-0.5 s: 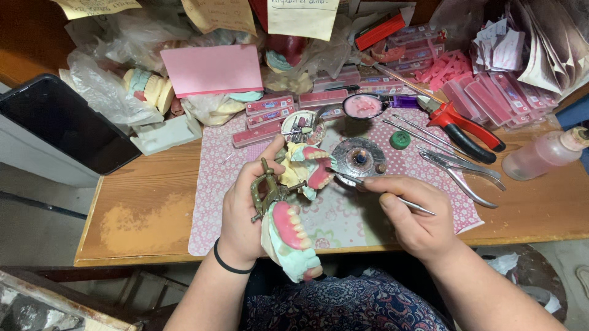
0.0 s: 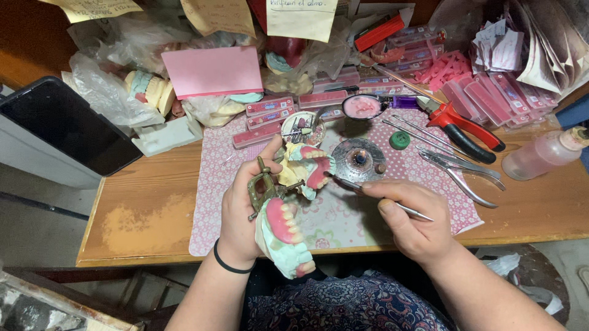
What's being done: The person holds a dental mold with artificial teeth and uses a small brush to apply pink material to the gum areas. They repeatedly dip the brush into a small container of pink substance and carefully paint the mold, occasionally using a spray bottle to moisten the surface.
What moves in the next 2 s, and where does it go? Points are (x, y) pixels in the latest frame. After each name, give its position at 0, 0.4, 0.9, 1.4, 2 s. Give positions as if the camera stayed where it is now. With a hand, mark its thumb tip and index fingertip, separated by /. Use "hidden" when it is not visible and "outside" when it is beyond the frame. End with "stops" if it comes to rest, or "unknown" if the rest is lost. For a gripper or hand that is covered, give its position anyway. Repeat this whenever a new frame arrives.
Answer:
thin metal dental tool: (378, 194) (373, 210) (375, 210) (367, 195) (365, 199)
right hand: (385, 204)/(369, 192) (373, 221)/(360, 207) (376, 219)/(362, 205) (372, 206)/(357, 189) (367, 207)/(351, 194)

